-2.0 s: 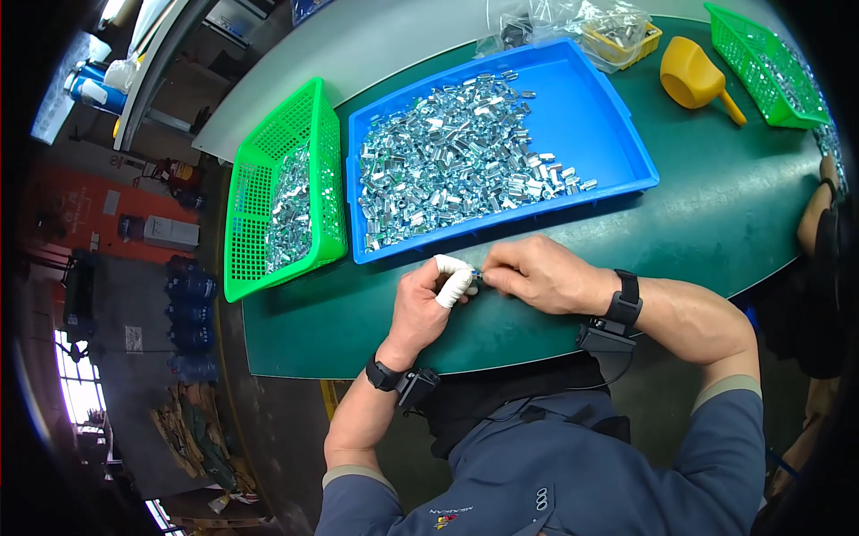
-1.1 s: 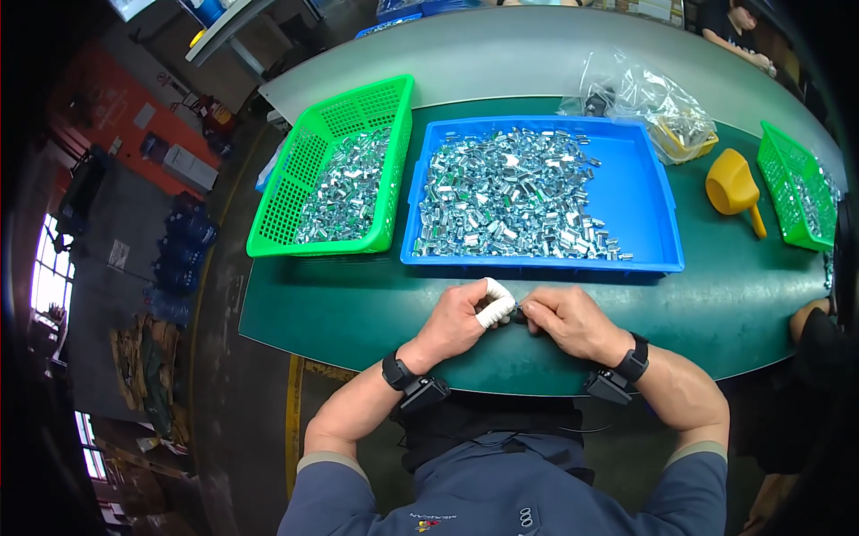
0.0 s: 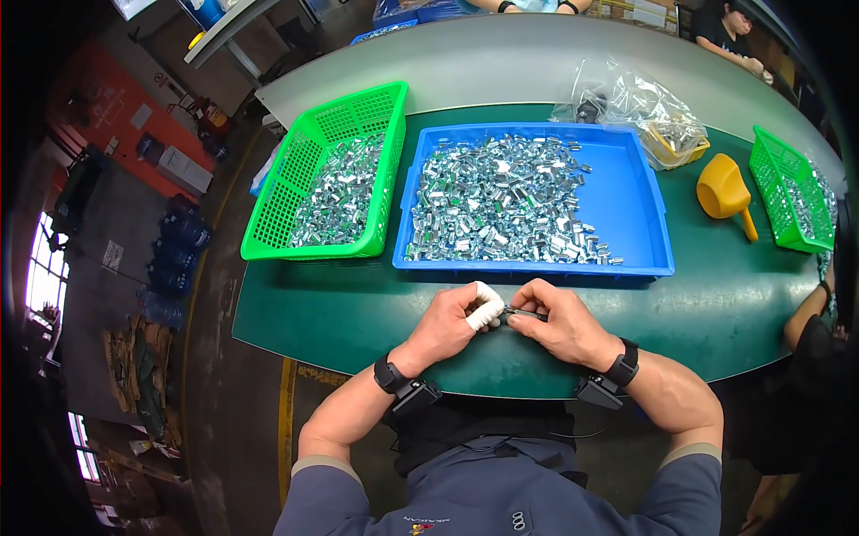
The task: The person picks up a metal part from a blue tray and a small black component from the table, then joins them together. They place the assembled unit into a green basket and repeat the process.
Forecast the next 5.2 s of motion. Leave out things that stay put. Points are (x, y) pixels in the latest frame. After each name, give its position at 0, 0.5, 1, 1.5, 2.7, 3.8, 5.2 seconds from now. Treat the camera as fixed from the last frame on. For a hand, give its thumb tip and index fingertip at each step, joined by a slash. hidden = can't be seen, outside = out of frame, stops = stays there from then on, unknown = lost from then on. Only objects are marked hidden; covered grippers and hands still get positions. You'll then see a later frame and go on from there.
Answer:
left hand: (499, 307)/(497, 310) (435, 266)/(429, 263) (451, 201)/(445, 185) (463, 205)/(468, 196) (488, 304)/(490, 291) (501, 314)/(500, 282) (495, 307)/(497, 303)

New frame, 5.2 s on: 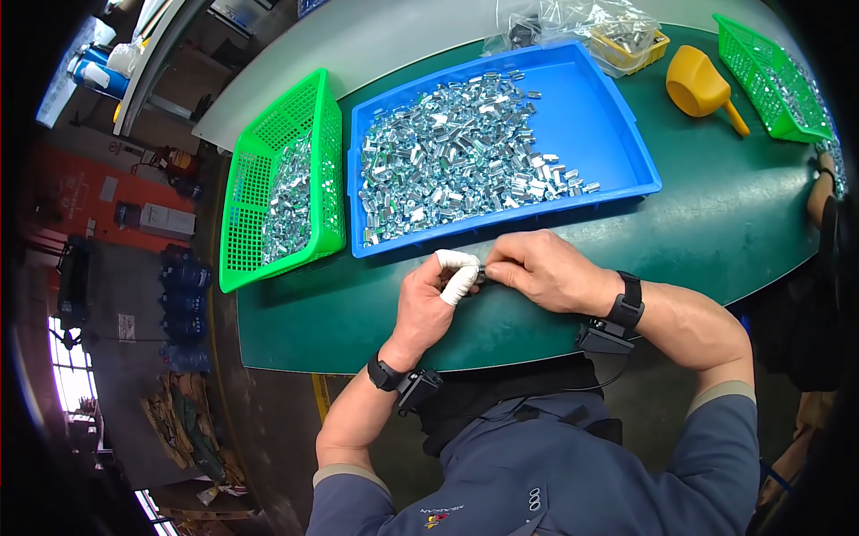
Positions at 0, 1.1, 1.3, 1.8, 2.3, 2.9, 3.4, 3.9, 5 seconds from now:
small black metal tool: (485, 273) (484, 272) (486, 272) (491, 268) (490, 268) (501, 263) (486, 272) (482, 273) (485, 244)
left hand: (471, 270)/(474, 264) (471, 268)/(472, 263) (472, 269)/(473, 264) (470, 268)/(471, 263) (476, 268)/(477, 264) (478, 268)/(479, 264) (261, 181)/(249, 175) (453, 169)/(454, 159) (463, 253)/(459, 238)
right hand: (493, 268)/(497, 266) (494, 271)/(493, 261) (493, 271)/(493, 262) (492, 276)/(496, 271) (494, 276)/(497, 268) (496, 270)/(500, 268) (491, 272)/(483, 264) (490, 282)/(478, 269) (497, 250)/(488, 236)

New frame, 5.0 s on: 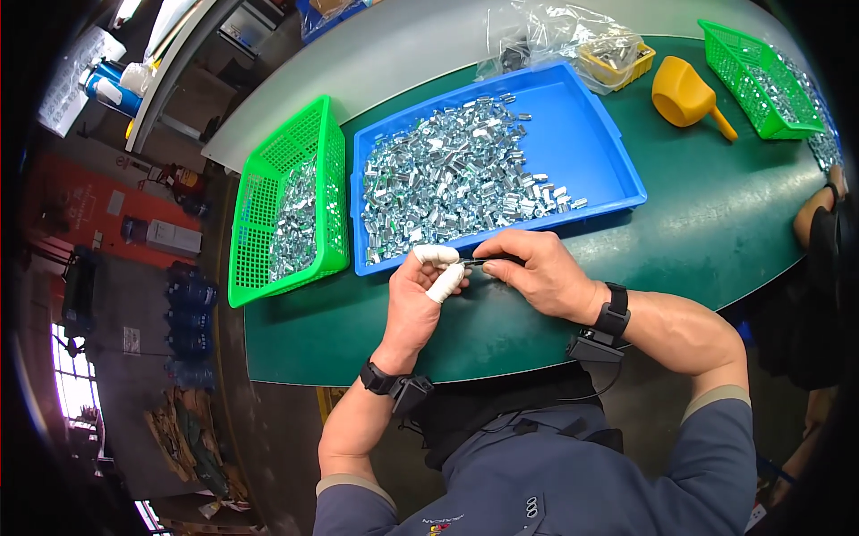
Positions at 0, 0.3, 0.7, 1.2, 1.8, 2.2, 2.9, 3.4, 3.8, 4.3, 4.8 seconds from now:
small black metal tool: (481, 261) (487, 280) (497, 274) (495, 269) (485, 272) (480, 272) (482, 281) (484, 282) (484, 283) (494, 277) (497, 275)
small silver metal parts: (459, 265) (473, 279) (470, 279) (465, 272) (468, 273) (471, 277) stops
left hand: (460, 270)/(456, 256) (470, 282)/(465, 268) (472, 285)/(466, 270) (472, 284)/(466, 255) (473, 284)/(470, 259) (472, 283)/(471, 266) (468, 281)/(469, 276) (467, 278)/(470, 276) unknown
right hand: (492, 266)/(483, 254) (493, 272)/(490, 266) (495, 280)/(497, 271) (490, 276)/(492, 267) (488, 274)/(487, 269) (488, 272)/(493, 276) (489, 285)/(495, 285) (487, 281)/(489, 274) (486, 276)/(493, 281) (485, 282)/(490, 282) (486, 279)/(491, 274)

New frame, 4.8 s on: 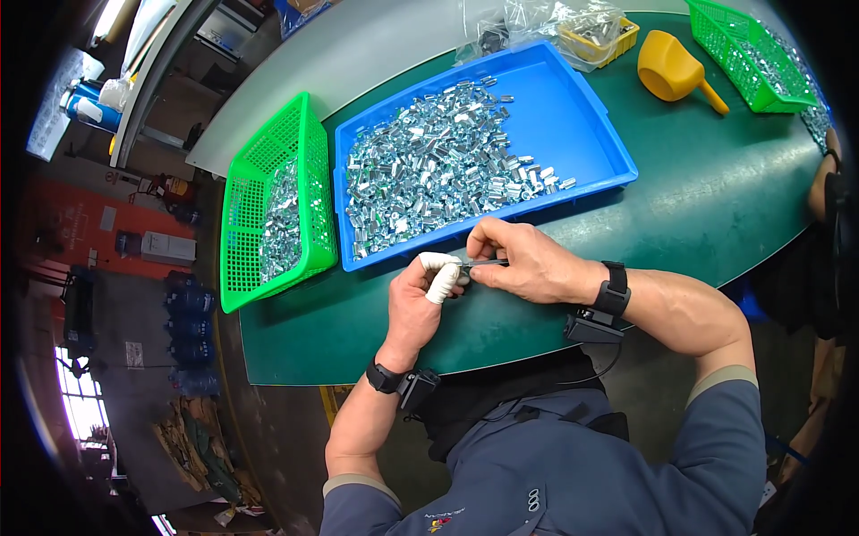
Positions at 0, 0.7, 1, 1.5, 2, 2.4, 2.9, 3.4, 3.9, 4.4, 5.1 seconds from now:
small black metal tool: (485, 263) (485, 264) (473, 265) (471, 267) (461, 271) (466, 261) (458, 273) stops
small silver metal parts: hidden hidden hidden hidden hidden (475, 125) (438, 282) (447, 279) stops
left hand: (454, 268)/(458, 264) (454, 268)/(456, 264) (445, 268)/(449, 264) (296, 207)/(284, 197) (504, 107)/(506, 94) (474, 136)/(476, 124) (430, 278)/(428, 268) (446, 283)/(439, 273) (450, 287)/(442, 270) (454, 287)/(443, 258) (454, 289)/(446, 263)
right hand: (473, 268)/(478, 262) (474, 268)/(480, 269) (474, 266)/(476, 271) (473, 273)/(463, 261) (465, 278)/(458, 267) (469, 272)/(460, 261) (475, 277)/(460, 266) (478, 275)/(480, 271) stops

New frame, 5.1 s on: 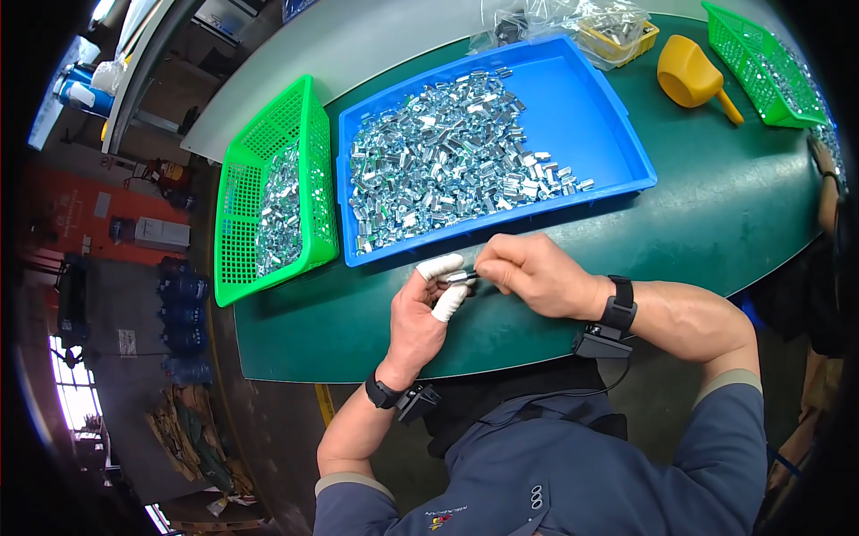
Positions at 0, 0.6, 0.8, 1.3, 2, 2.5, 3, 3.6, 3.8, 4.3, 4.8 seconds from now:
small black metal tool: (474, 275) (476, 280) (482, 284) (483, 273) (496, 270) (494, 268) (488, 265) (498, 257) (484, 267) (477, 279) (476, 277)
small silver metal parts: (456, 277) (467, 289) (468, 291) (480, 279) hidden hidden hidden (477, 265) (473, 268) hidden hidden
left hand: (463, 286)/(455, 259) (459, 288)/(460, 281) (466, 283)/(467, 281) (477, 276)/(477, 282) (488, 277)/(482, 279) (483, 271)/(481, 279) (480, 266)/(480, 277) (472, 257)/(473, 271) (470, 254)/(472, 270) (325, 213)/(339, 225) (433, 180)/(422, 170)
right hand: (484, 264)/(487, 271) (481, 278)/(481, 273) (485, 277)/(485, 270) (489, 276)/(488, 269) (501, 280)/(501, 270) (498, 279)/(498, 271) (495, 269)/(497, 267) (487, 260)/(493, 261) (490, 270)/(497, 265) (482, 284)/(483, 273) (484, 284)/(470, 274)

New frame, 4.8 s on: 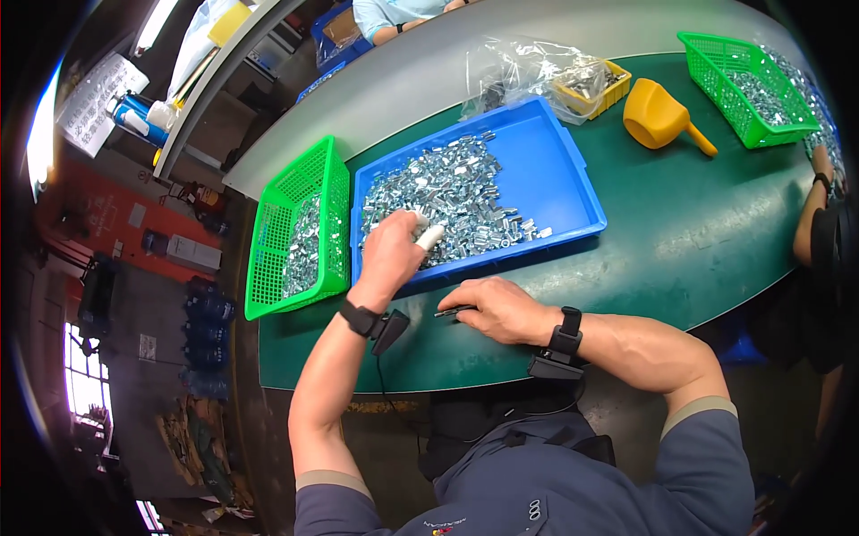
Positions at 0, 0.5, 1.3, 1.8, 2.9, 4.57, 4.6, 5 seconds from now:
small black metal tool: (452, 311) (444, 273) (449, 300) (453, 300) (462, 307) (481, 307) stops
small silver metal parts: hidden (421, 274) (439, 302) (442, 299) (453, 308) (466, 310) stops
left hand: (424, 231)/(415, 223) (422, 279)/(415, 270) (438, 310)/(433, 300) (445, 307)/(441, 293) (453, 313)/(453, 301) (460, 311)/(460, 311) stops
right hand: (459, 317)/(449, 309) (459, 280)/(451, 270) (457, 297)/(466, 297) (460, 298)/(469, 302) (468, 299)/(473, 306) (471, 313)/(473, 308) stops

